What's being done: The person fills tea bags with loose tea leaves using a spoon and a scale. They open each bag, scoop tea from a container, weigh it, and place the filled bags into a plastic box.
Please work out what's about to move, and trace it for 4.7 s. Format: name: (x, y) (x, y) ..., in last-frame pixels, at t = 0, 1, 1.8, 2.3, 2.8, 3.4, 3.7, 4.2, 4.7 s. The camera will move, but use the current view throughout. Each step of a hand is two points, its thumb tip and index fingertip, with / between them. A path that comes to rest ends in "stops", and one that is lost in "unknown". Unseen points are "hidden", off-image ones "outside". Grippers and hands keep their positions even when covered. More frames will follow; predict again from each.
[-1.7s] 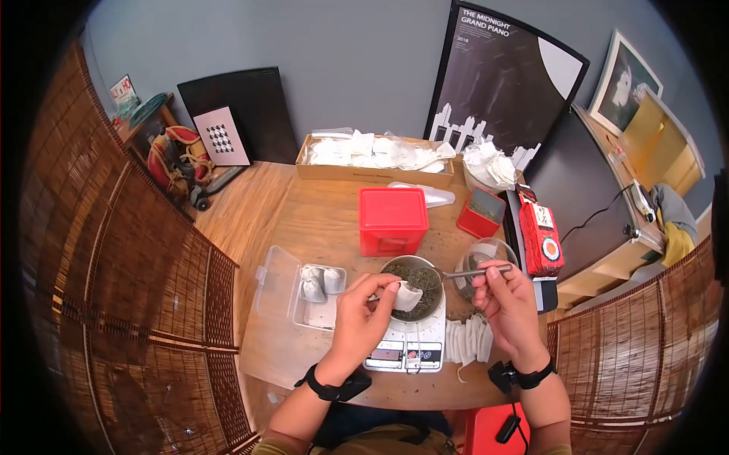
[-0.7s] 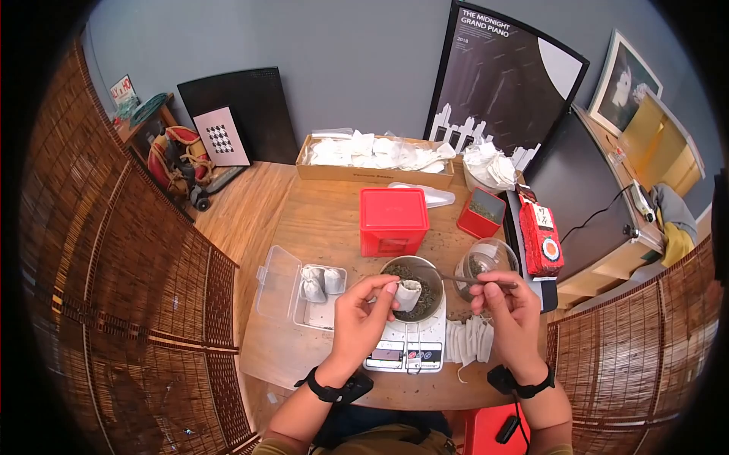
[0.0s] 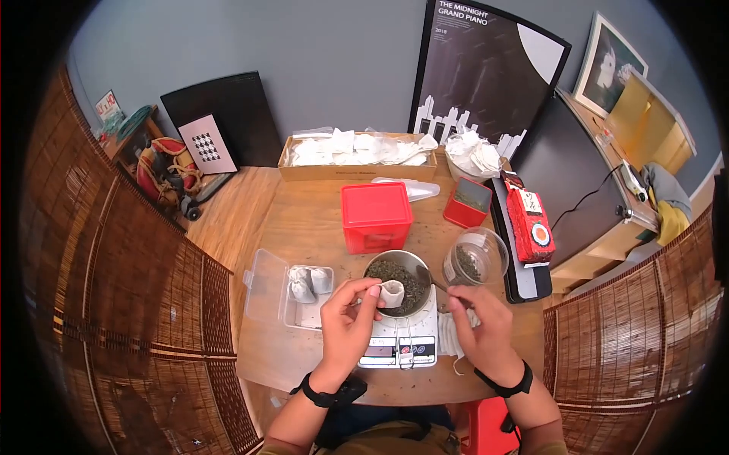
metal spoon: (442, 287) (450, 278) (449, 281) (442, 281) (439, 283) (454, 272) (450, 276) (443, 292) (435, 289)
right hand: (456, 300)/(456, 291) (482, 276)/(470, 272) (474, 287)/(465, 276) (459, 293)/(454, 281) (456, 285)/(447, 280) (488, 273)/(477, 268) (481, 278)/(469, 271) (462, 306)/(457, 294) (450, 297)/(447, 290)

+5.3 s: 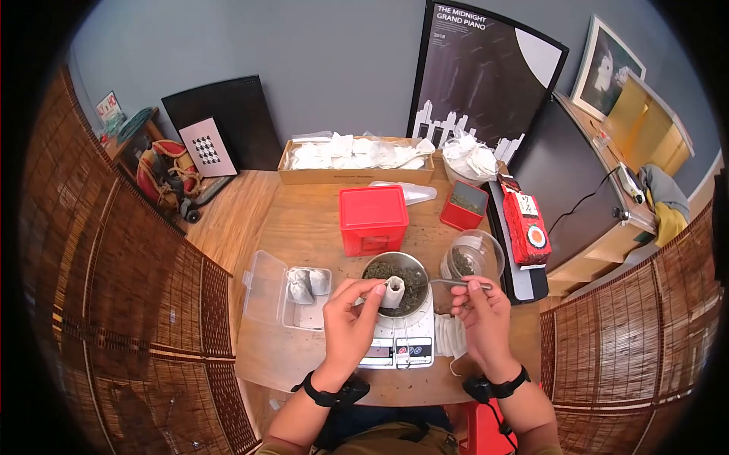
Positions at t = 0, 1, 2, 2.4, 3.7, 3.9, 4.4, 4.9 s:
right hand: (474, 283)/(464, 279) (458, 309)/(455, 295) (462, 289)/(453, 284) (481, 279)/(471, 276) (444, 300)/(441, 286) (443, 296)/(438, 286) (464, 287)/(454, 282) (478, 282)/(467, 275)

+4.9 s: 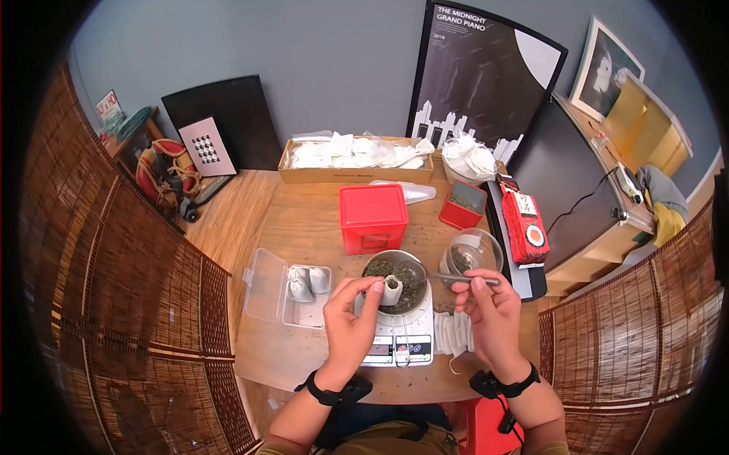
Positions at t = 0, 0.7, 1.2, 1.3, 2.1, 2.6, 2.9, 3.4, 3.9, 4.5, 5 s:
metal spoon: (449, 276) (438, 299) (439, 299) (444, 295) (438, 286) (442, 284) (452, 279) (445, 283) (442, 289) (418, 302) hidden
right hand: (478, 280)/(466, 273) (454, 311)/(452, 297) (456, 313)/(452, 299) (456, 312)/(454, 299) (459, 289)/(450, 285) (470, 283)/(460, 280) (486, 276)/(475, 273) (468, 284)/(461, 279) (456, 300)/(454, 291) (430, 318)/(426, 304) (398, 321)/(407, 287)

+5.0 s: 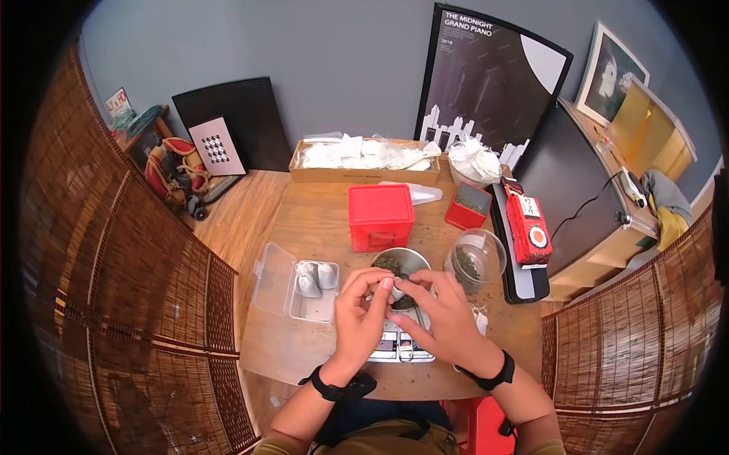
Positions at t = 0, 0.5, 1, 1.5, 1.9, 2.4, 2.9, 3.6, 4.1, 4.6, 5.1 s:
white drawstring tea bag: (396, 291) (399, 290) (399, 298) (323, 287) (327, 280) stops
white drawstring tea bag: hidden hidden hidden hidden hidden (480, 329) (499, 328) (451, 389) (450, 381) (423, 375) (402, 365)
left hand: (388, 282)/(392, 276) (388, 283)/(391, 277) (368, 296)/(372, 288) (304, 275)/(307, 273) (316, 278)/(314, 266) (333, 294)/(335, 284) (344, 317)/(343, 307) (433, 399)/(442, 390) (437, 400)/(443, 390) (406, 380)/(407, 374) (397, 378)/(394, 369)
right hand: (402, 314)/(411, 281) (401, 306)/(406, 279) (402, 315)/(400, 288) (457, 322)/(462, 308) (482, 325)/(484, 315) (477, 348)/(482, 339) (509, 344)/(508, 338) (465, 388)/(463, 381) (442, 409)/(463, 392) (423, 393)/(432, 386) (400, 385)/(408, 378)

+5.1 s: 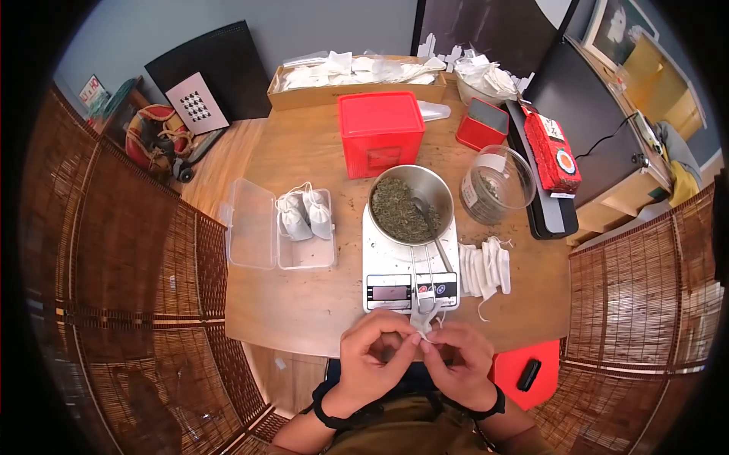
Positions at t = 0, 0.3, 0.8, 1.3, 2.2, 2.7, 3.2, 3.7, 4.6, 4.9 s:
metal spoon: (435, 237) (435, 237) (435, 237) (435, 237) (435, 237) (435, 237) (438, 232) (450, 207) (452, 193) (463, 193)
white drawstring tea bag: (423, 320) (415, 319) (415, 321) (409, 316) (425, 233) (420, 217) (376, 199) (378, 202) (370, 201) (370, 200)
left hand: (418, 337)/(414, 325) (407, 337)/(407, 329) (403, 337)/(399, 332) (401, 341)/(395, 336) (417, 273)/(414, 262) (406, 244)/(406, 228) (350, 209)/(354, 199) (351, 218)/(355, 209) (338, 219)/(345, 209) (340, 219)/(345, 208)
right hand: (421, 345)/(432, 336) (420, 346)/(428, 339) (415, 352)/(422, 344) (416, 359)/(432, 332) (445, 253)/(450, 238) (437, 240)/(442, 219) (460, 262)/(442, 238) (462, 224)/(456, 198) (464, 213)/(457, 196) (480, 212)/(473, 197)

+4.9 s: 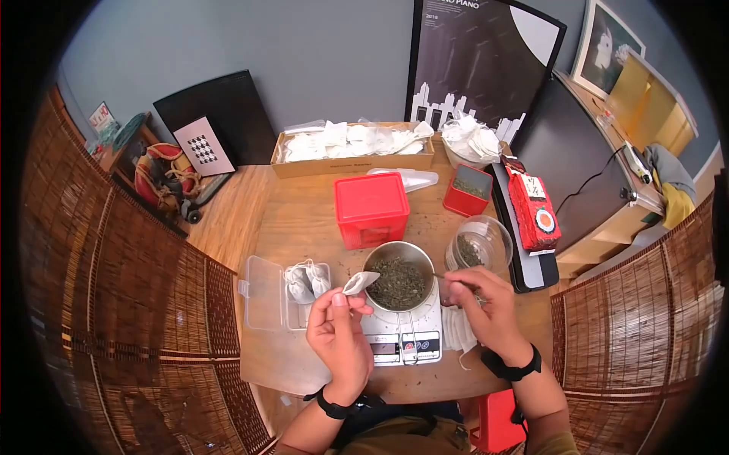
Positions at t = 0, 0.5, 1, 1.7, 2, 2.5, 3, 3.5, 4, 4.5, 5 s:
metal spoon: (436, 275) (443, 274) (444, 275) (445, 277) (444, 281) (444, 281) (444, 281) (444, 281) (444, 281) (442, 276) (456, 261)
white drawstring tea bag: (360, 282) (369, 279) (390, 301) (399, 294) (400, 294) (402, 297) (406, 298) (406, 313) (405, 298) (402, 302) (404, 296)
left hand: (336, 299)/(340, 289) (348, 291)/(351, 282) (379, 292)/(381, 283) (385, 286)/(389, 278) (383, 286)/(388, 278) (389, 294)/(393, 283) (393, 298)/(398, 289) (400, 307)/(404, 298) (388, 300)/(391, 292) (381, 299)/(388, 291) (387, 290)/(392, 283)
right hand: (452, 288)/(447, 276) (460, 271)/(451, 269) (467, 269)/(456, 268) (457, 281)/(453, 271) (468, 305)/(471, 294) (417, 308)/(416, 301) (414, 314)/(417, 300) (405, 327)/(411, 311) (455, 306)/(472, 283) (457, 280)/(451, 273) (496, 258)/(481, 256)

